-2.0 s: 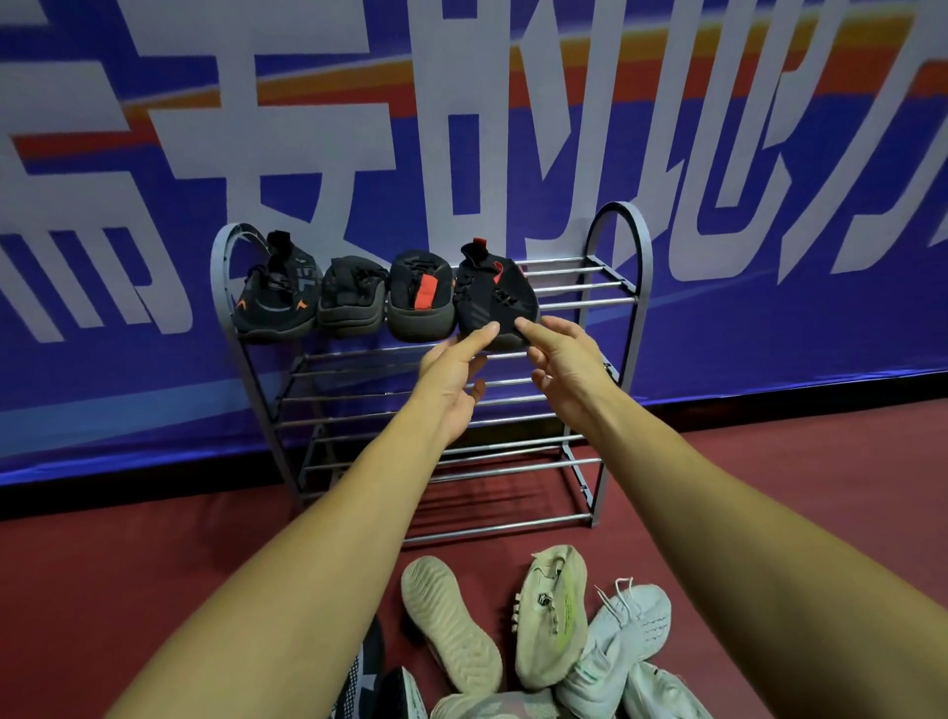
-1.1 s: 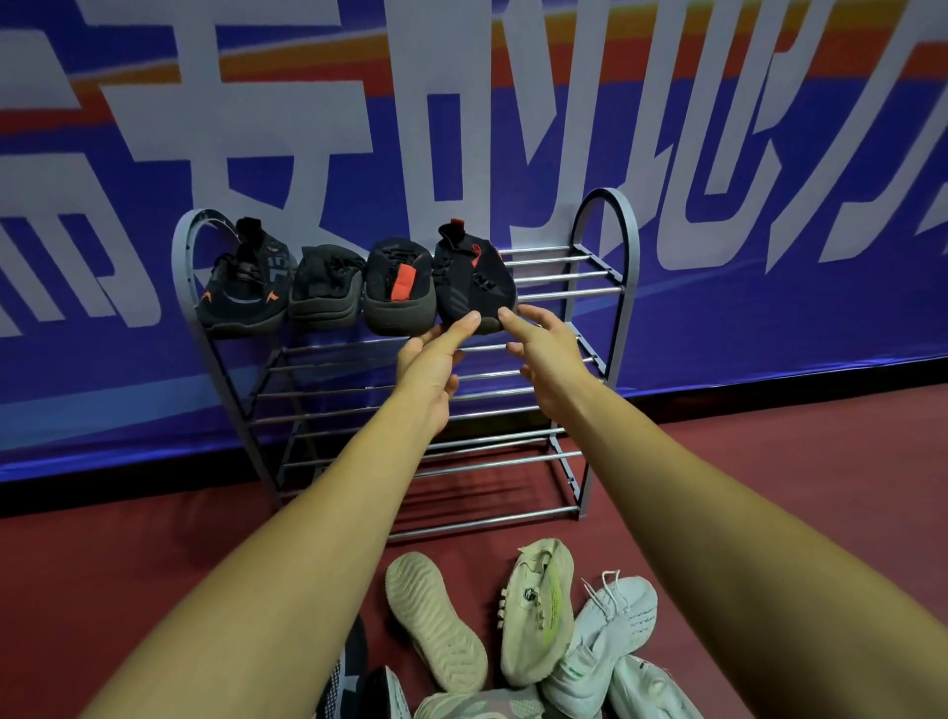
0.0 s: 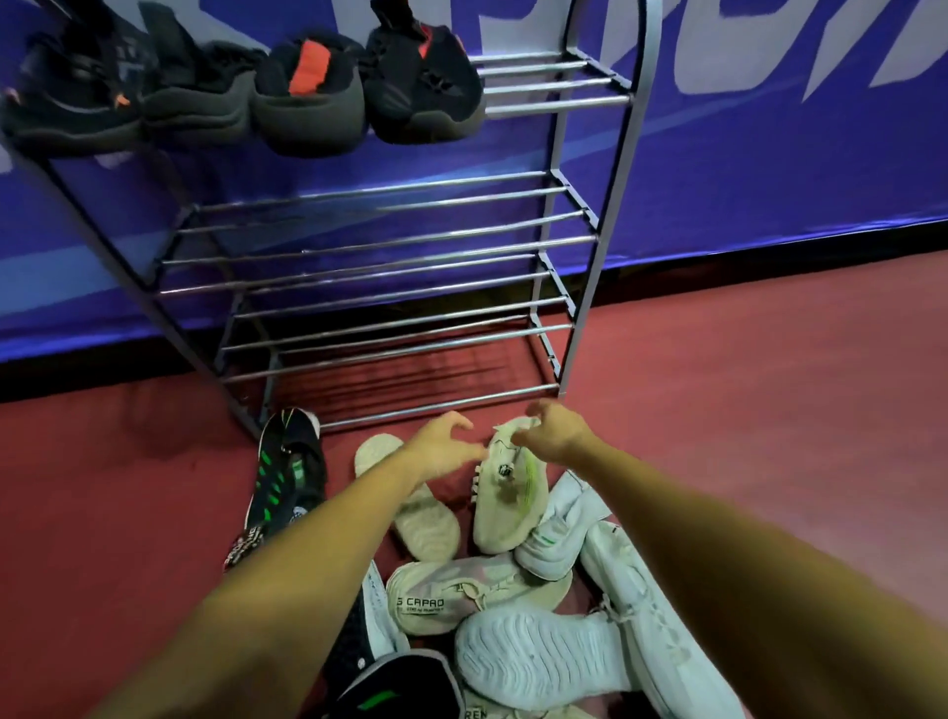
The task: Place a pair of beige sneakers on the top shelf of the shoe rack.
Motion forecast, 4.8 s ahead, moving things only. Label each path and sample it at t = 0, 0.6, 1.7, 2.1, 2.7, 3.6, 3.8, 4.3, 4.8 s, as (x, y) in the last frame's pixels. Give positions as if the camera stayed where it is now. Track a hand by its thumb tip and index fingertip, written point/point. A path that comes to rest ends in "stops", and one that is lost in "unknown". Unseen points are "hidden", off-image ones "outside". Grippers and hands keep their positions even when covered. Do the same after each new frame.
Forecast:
beige sneaker: (510, 486) (511, 477) (579, 234) (579, 122) (547, 60) (535, 66) (538, 56) (528, 51) (523, 51)
left hand: (490, 452)/(476, 431) (495, 513)/(484, 475) (507, 273)/(534, 225) (514, 178)/(525, 117) (511, 121)/(504, 72) (558, 120)/(506, 105) (564, 118)/(514, 105) (510, 146)/(494, 108) (493, 168)/(488, 117)
right hand: (510, 434)/(526, 417) (523, 491)/(544, 477) (609, 272)/(626, 231) (622, 153)/(630, 129) (603, 94)/(606, 79) (582, 105)/(592, 128) (573, 108)/(581, 119) (556, 89)/(572, 88) (560, 77)/(580, 100)

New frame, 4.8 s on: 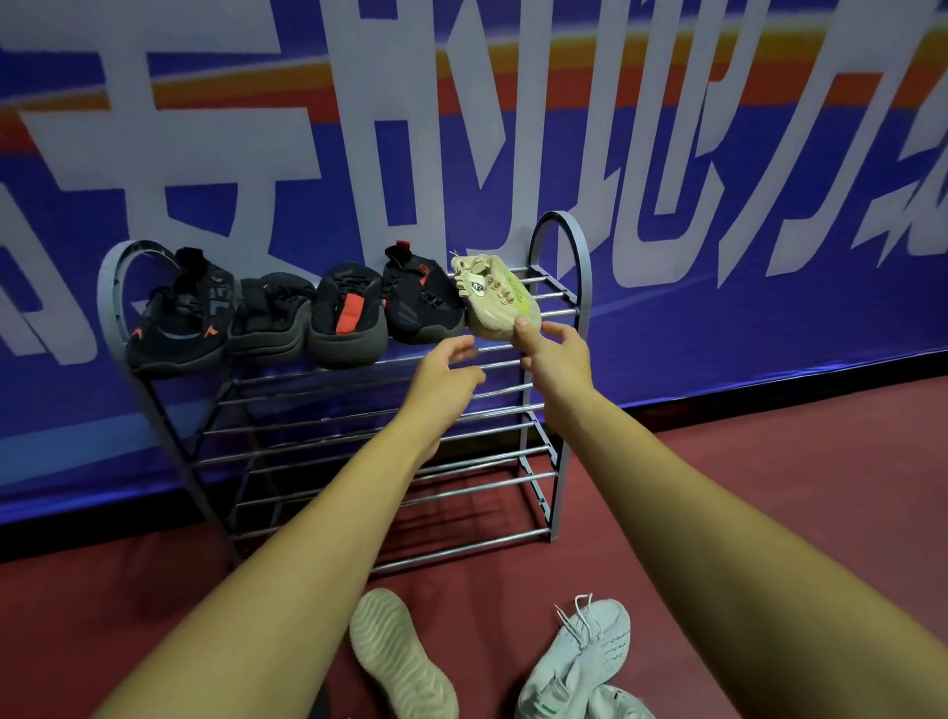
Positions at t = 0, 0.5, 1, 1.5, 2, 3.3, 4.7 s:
beige sneaker: (400, 657) (400, 657) (400, 657) (395, 652) (416, 630) (484, 445) (559, 365)
left hand: (477, 372)/(472, 335) (415, 484)/(416, 457) (378, 627)/(377, 602) (389, 704)/(396, 665) (375, 659)/(401, 620) (429, 417)/(450, 456) (532, 416)/(522, 393)
right hand: (520, 317)/(536, 323) (452, 478)/(478, 468) (414, 610)/(438, 594) (420, 685)/(434, 666) (427, 662)/(440, 662) (504, 420)/(508, 414) (582, 382)/(597, 399)

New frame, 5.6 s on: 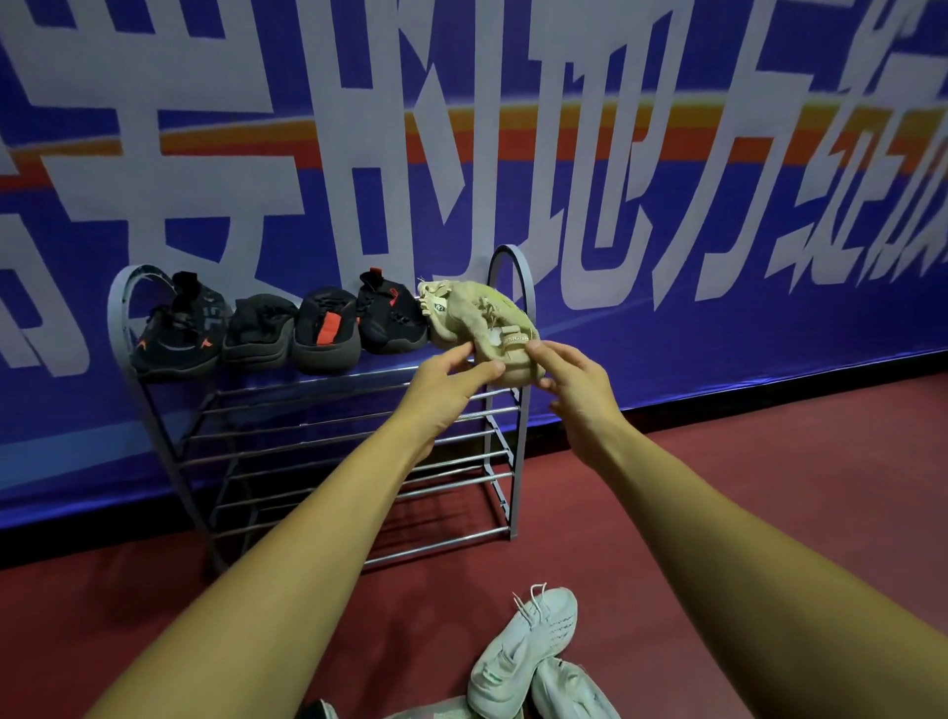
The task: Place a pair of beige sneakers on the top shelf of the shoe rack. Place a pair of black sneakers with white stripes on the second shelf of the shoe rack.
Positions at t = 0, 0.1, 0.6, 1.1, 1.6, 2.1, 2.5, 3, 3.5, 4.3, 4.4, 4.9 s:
beige sneaker: (492, 331) (500, 322) (490, 311) (498, 305) (496, 302) (486, 300) stops
black sneaker with white stripes: (267, 708) (267, 708) (267, 708) (267, 708) (267, 708) (267, 708) (267, 708) (267, 708) outside (254, 596) (247, 550) (251, 472)
left hand: (505, 364)/(492, 339) (508, 365)/(504, 339) (502, 352)/(480, 322) (501, 338)/(486, 308) (493, 343)/(489, 312) (467, 379)/(474, 348) (347, 467)/(349, 438) (238, 616)/(244, 588) outside/(243, 668) (237, 535)/(242, 512) (232, 483)/(237, 464) (211, 446)/(209, 435)
right hand: (531, 342)/(528, 346) (534, 341)/(538, 346) (527, 320)/(527, 327) (524, 324)/(523, 321) (508, 327)/(527, 330) (488, 362)/(502, 365) (388, 452)/(407, 455) (285, 592)/(311, 569) (265, 715)/(297, 672) (268, 546)/(287, 516) (276, 500)/(288, 482) (259, 461)/(277, 439)

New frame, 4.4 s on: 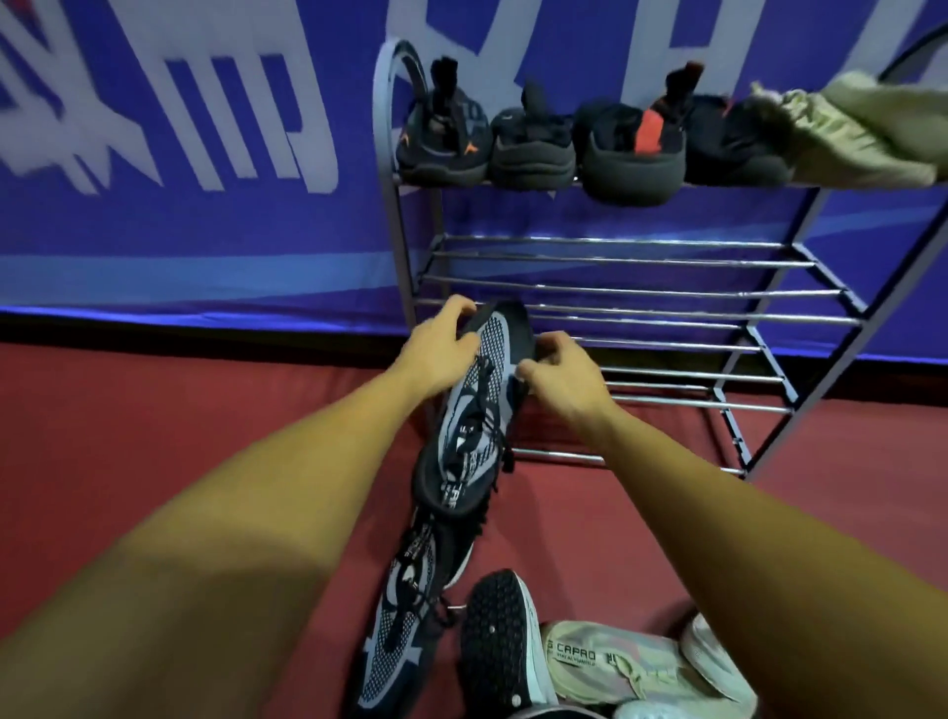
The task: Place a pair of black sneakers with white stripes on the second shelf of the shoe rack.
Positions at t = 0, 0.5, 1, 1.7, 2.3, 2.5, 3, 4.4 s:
black sneaker with white stripes: (476, 411) (487, 327) (464, 276) (466, 264) stops
left hand: (474, 334)/(478, 314) (462, 284)/(456, 272) (445, 277)/(453, 274) (455, 274)/(455, 255) (455, 281)/(456, 269) (460, 288)/(447, 264) (453, 379)/(443, 355) (424, 546)/(430, 525)
right hand: (519, 366)/(529, 349) (506, 315)/(522, 294) (498, 270)/(491, 284) (487, 288)/(485, 287) (479, 280)/(484, 283) (478, 288)/(488, 288) (497, 379)/(509, 365) (445, 551)/(450, 522)

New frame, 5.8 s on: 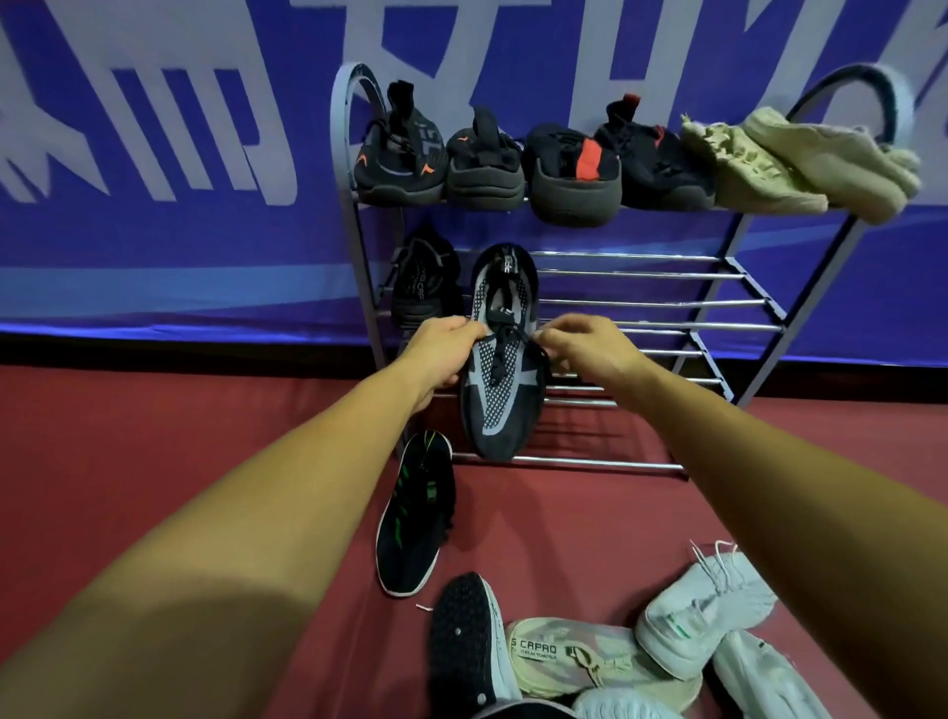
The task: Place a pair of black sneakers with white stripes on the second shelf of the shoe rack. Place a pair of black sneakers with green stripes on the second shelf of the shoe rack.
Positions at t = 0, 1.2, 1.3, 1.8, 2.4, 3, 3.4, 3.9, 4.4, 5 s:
black sneaker with white stripes: (502, 351) (498, 284) (495, 285) (492, 274) stops
black sneaker with green stripes: (526, 710) (526, 710) (526, 710) (526, 710) (526, 710) (526, 710) (526, 710) outside outside (588, 599)
left hand: (485, 327)/(493, 339) (500, 327)/(466, 288) (499, 326)/(459, 291) (487, 319)/(457, 306) (484, 340)/(458, 311) (537, 459)/(524, 435) (547, 614)/(542, 577) outside/(522, 691) (515, 695)/(518, 661) (554, 527)/(559, 503)
right hand: (537, 335)/(536, 335) (513, 327)/(518, 301) (511, 328)/(516, 300) (502, 309)/(524, 291) (514, 326)/(534, 311) (549, 443)/(567, 419) (557, 617)/(575, 580) outside/(577, 697) (562, 689)/(564, 678) (601, 485)/(592, 481)

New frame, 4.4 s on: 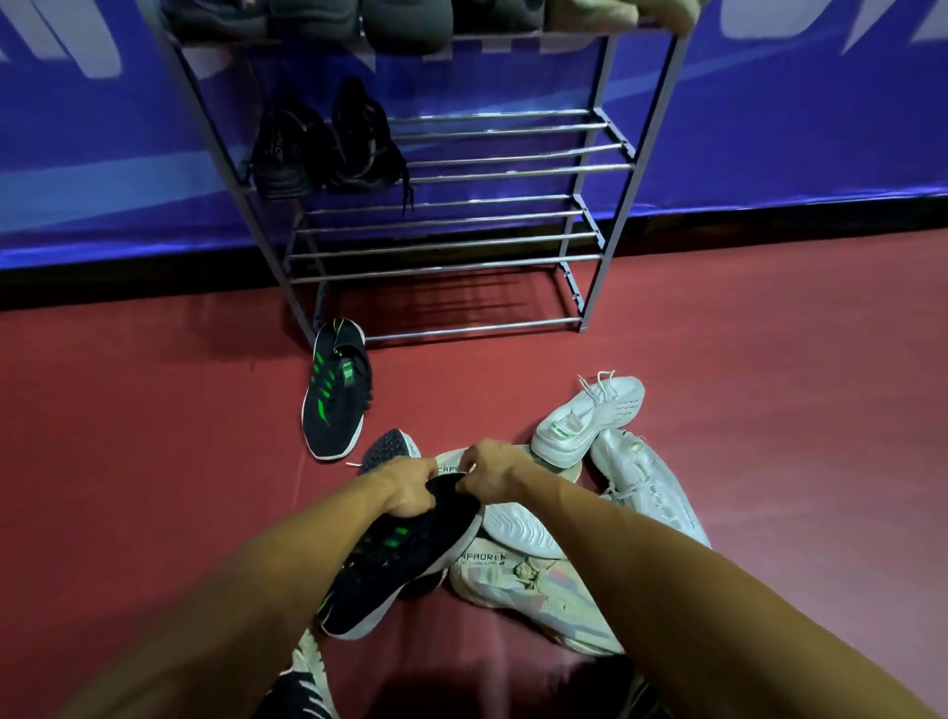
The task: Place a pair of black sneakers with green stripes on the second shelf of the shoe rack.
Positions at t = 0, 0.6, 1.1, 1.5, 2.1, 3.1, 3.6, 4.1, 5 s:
black sneaker with green stripes: (400, 553) (456, 393) (446, 292) (442, 226) (444, 181) (420, 137) (429, 144) stops
left hand: (428, 497)/(431, 478) (437, 356)/(440, 337) (425, 278)/(428, 265) (412, 209)/(408, 205) (434, 194)/(409, 177) (402, 147)/(402, 138) (425, 181)/(405, 156) (412, 214)/(404, 186) (329, 346)/(323, 338)
right hand: (460, 481)/(466, 478) (465, 307)/(461, 310) (467, 196)/(470, 198) (462, 248)/(471, 229) (468, 185)/(463, 183) (445, 199)/(440, 150) (456, 194)/(460, 164) (444, 209)/(459, 203) (355, 336)/(374, 326)

